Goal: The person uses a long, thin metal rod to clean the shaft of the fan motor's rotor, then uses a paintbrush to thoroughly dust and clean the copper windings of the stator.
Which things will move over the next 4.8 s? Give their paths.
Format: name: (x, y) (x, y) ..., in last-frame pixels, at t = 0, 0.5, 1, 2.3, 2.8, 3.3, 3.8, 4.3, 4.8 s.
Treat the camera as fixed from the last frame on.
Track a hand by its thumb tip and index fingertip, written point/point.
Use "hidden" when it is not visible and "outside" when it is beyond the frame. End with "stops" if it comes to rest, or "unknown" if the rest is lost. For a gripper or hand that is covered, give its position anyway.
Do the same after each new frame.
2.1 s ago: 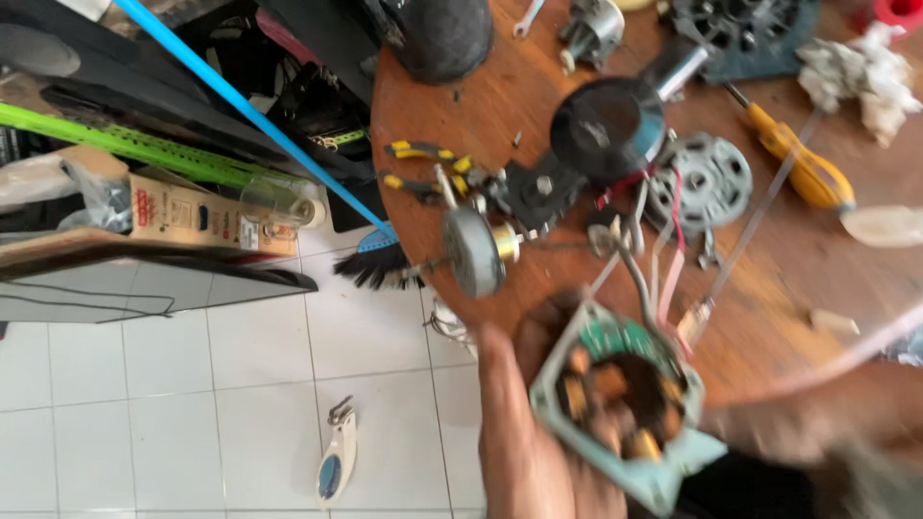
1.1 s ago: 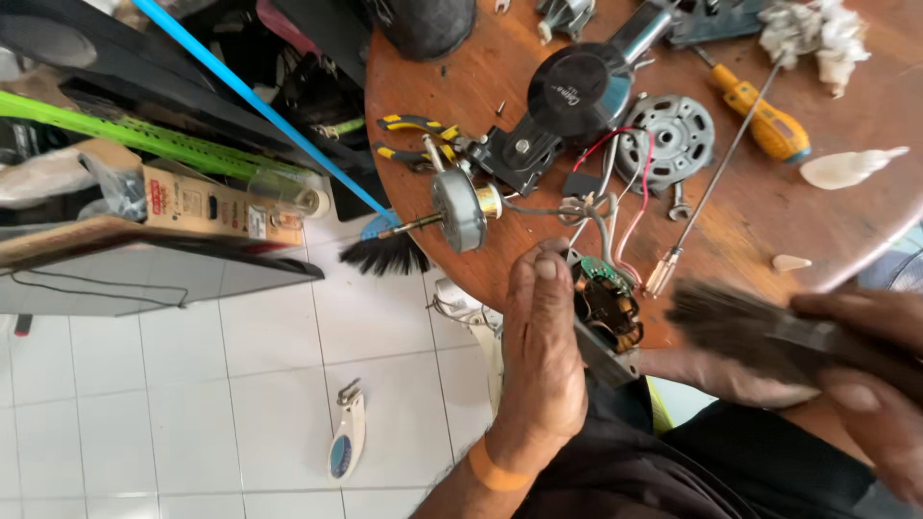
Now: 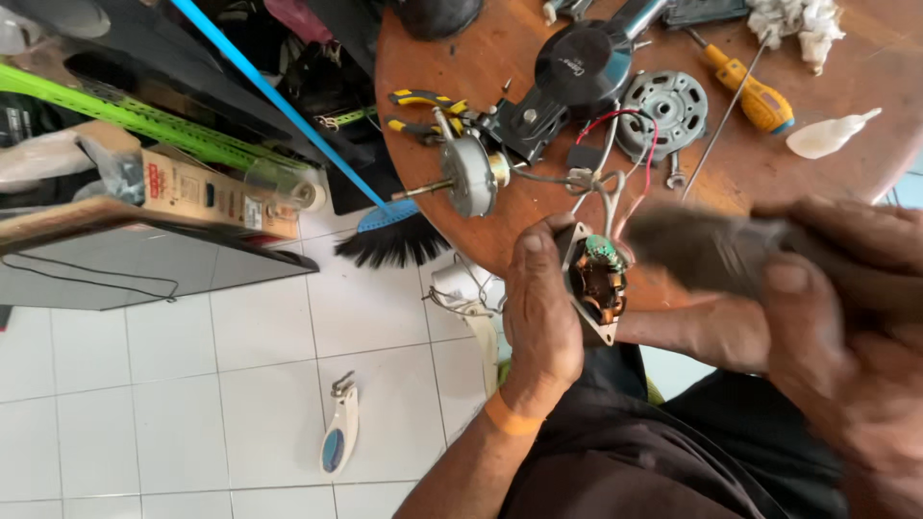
square fan motor stator with copper windings: (596, 283) (586, 278) (577, 281) (564, 280) (545, 285) (545, 279) (548, 280) (547, 278) (566, 286)
paintbrush with brown wooden handle: (810, 268) (745, 318) (766, 395) (835, 304) (793, 332) (756, 346) (748, 395) (774, 312) (772, 297)
left hand: (528, 244)/(572, 226) (522, 260)/(575, 219) (488, 248)/(557, 221) (475, 239)/(557, 213) (504, 237)/(579, 231) (538, 235)/(550, 245) (526, 238)/(558, 248) (527, 247)/(586, 248) (511, 247)/(601, 244)
right hand: (745, 271)/(779, 224) (637, 333)/(641, 274) (699, 374)/(640, 338) (788, 316)/(800, 269) (784, 336)/(776, 280) (703, 354)/(694, 300) (816, 471)/(774, 417) (727, 320)/(729, 263) (689, 292)/(709, 245)

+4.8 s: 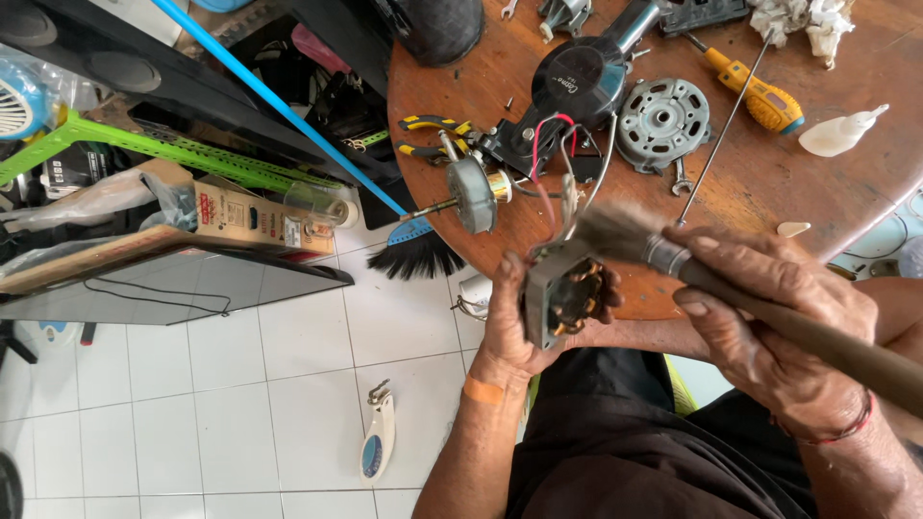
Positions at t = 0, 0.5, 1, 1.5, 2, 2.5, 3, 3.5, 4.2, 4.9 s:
square fan motor stator with copper windings: (562, 294) (570, 301) (574, 280) (573, 283) (567, 280) (559, 281) (553, 280) (574, 282) (558, 276) (566, 280)
paintbrush with brown wooden handle: (757, 306) (748, 371) (743, 354) (747, 373) (755, 371) (818, 283) (744, 305) (623, 263) (768, 338) (687, 331)
left hand: (506, 257)/(598, 251) (526, 274)/(579, 245) (573, 275)/(584, 220) (548, 261)/(588, 231) (529, 268)/(579, 223) (513, 265)/(564, 222) (514, 260)/(569, 217) (559, 277)/(560, 232) (517, 250)/(570, 212) (532, 252)/(588, 215)
right hand: (674, 301)/(693, 254) (683, 352)/(700, 307) (662, 343)/(677, 288) (680, 366)/(686, 309) (683, 329)/(700, 294) (764, 278)/(774, 294) (686, 317)/(668, 311) (602, 275)/(629, 277) (721, 346)/(727, 343) (635, 341)/(629, 337)

